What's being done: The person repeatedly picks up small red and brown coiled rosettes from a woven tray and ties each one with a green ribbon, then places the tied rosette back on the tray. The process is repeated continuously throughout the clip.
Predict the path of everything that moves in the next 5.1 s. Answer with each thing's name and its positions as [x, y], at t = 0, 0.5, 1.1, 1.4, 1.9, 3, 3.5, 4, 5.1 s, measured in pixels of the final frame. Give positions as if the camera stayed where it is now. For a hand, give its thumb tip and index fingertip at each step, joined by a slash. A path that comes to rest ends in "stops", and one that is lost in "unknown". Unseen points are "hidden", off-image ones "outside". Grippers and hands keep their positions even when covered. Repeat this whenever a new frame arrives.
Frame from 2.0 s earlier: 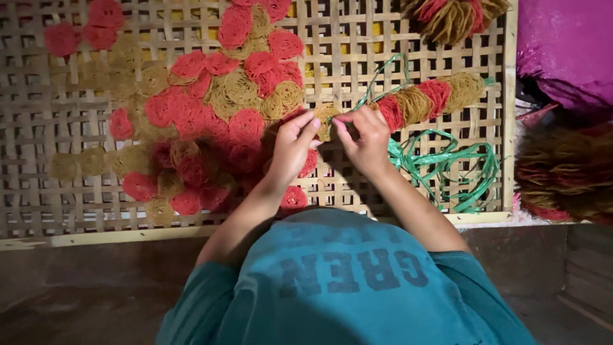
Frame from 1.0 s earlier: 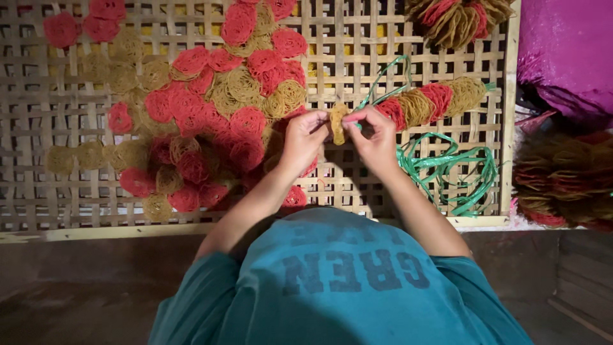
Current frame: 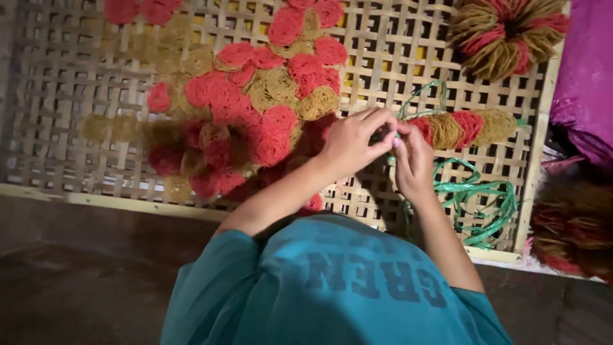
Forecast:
green ribbon strung with rosettes: [450, 130] [464, 132] [463, 129] [463, 129] [461, 129] [458, 132] [448, 135] [461, 131] [448, 137]
brown coiled rosette: [277, 87] [327, 92] [372, 123] [374, 124] [374, 125] [395, 143] [389, 143] hidden hidden
brown coiled rosette: hidden hidden hidden hidden hidden hidden hidden [354, 112] [376, 145]
left hand: [390, 137]/[388, 123] [311, 91]/[317, 87] [366, 128]/[371, 120] [371, 138]/[369, 122] [373, 132]/[372, 118] [374, 139]/[374, 135] [273, 104]/[252, 93] [349, 104]/[351, 94] [368, 129]/[369, 126]
right hand: [400, 140]/[399, 127] [389, 132]/[391, 128] [381, 132]/[386, 129] [382, 130]/[390, 131] [377, 130]/[396, 115] [413, 140]/[413, 134] [398, 140]/[392, 135] [381, 129]/[383, 126] [389, 144]/[390, 133]

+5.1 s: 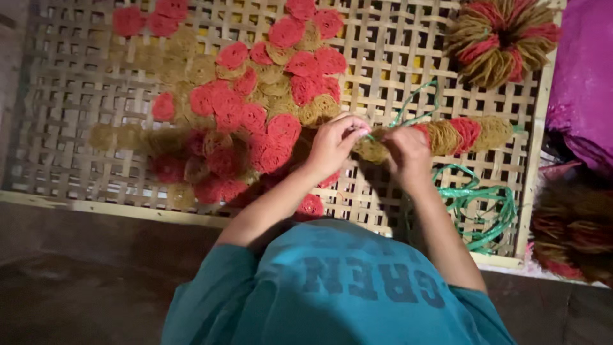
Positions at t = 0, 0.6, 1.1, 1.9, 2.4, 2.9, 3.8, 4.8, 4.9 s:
green ribbon strung with rosettes: [443, 137] [453, 135] [450, 131] [449, 129] [447, 129] [444, 127] [446, 129] [434, 129] [436, 131]
brown coiled rosette: [373, 148] [390, 145] hidden hidden hidden hidden hidden hidden hidden
brown coiled rosette: hidden hidden [343, 111] [362, 128] [382, 141] hidden hidden hidden hidden
red coiled rosette: hidden hidden hidden hidden [327, 136] [330, 135] [357, 139] [369, 153] [375, 139]
left hand: [364, 132]/[365, 129] [278, 52]/[284, 43] [330, 110]/[334, 103] [356, 133]/[358, 122] [279, 102]/[274, 89] [329, 138]/[328, 127] [355, 145]/[354, 136] [356, 139]/[356, 136] [358, 137]/[359, 134]
right hand: [386, 146]/[386, 135] [408, 134]/[400, 127] [374, 131]/[375, 129] [369, 130]/[372, 129] [396, 129]/[397, 129] [379, 136]/[381, 135] [356, 147]/[363, 135] [384, 155]/[383, 140] [388, 154]/[385, 134]

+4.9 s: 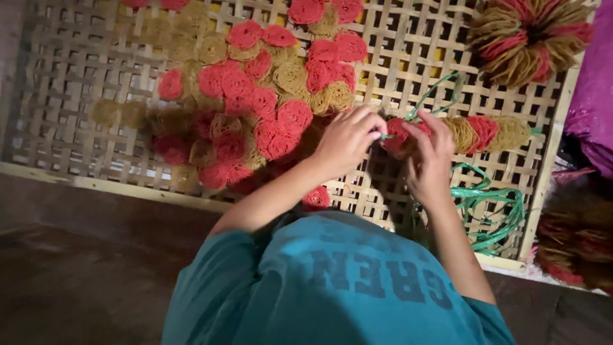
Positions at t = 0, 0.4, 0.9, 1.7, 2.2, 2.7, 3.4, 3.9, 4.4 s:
red coiled rosette: [294, 115] [295, 114] [339, 121] [372, 129] [368, 129] [372, 139] hidden hidden hidden
red coiled rosette: [264, 102] [264, 102] [264, 102] [264, 102] [264, 102] [264, 102] [234, 82] [351, 119] [373, 129]
left hand: [378, 134]/[379, 130] [306, 126]/[291, 93] [341, 133]/[345, 108] [371, 137]/[380, 126] [369, 134]/[378, 120] [369, 133]/[373, 125] [263, 107]/[253, 81] [339, 117]/[349, 109] [365, 132]/[371, 122]
right hand: [406, 153]/[406, 133] [395, 144]/[395, 142] [383, 140]/[387, 136] [376, 139]/[384, 138] [373, 137]/[384, 135] [384, 141]/[388, 131] [395, 140]/[395, 140] [381, 136]/[383, 134] [379, 134]/[386, 133]

